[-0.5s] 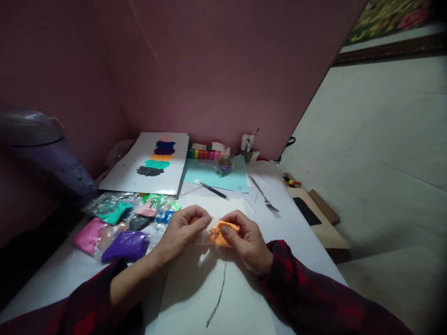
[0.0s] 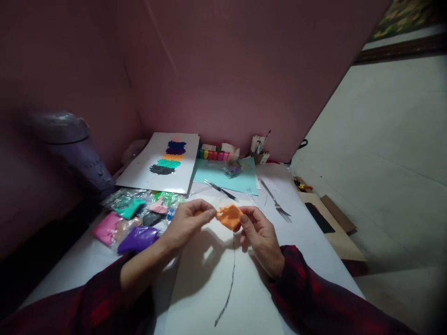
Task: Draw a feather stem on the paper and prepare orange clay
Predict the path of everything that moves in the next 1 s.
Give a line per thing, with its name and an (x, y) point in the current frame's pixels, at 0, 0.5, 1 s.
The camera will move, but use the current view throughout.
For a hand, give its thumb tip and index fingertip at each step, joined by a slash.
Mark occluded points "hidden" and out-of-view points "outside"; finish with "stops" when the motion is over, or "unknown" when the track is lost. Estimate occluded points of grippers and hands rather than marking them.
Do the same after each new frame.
orange clay in clear plastic bag: (230, 217) (132, 220) (132, 220)
left hand: (220, 209)/(213, 215) (150, 177)/(146, 179) (228, 182)/(225, 189)
right hand: (241, 214)/(237, 213) (239, 216)/(236, 218) (257, 207)/(250, 205)

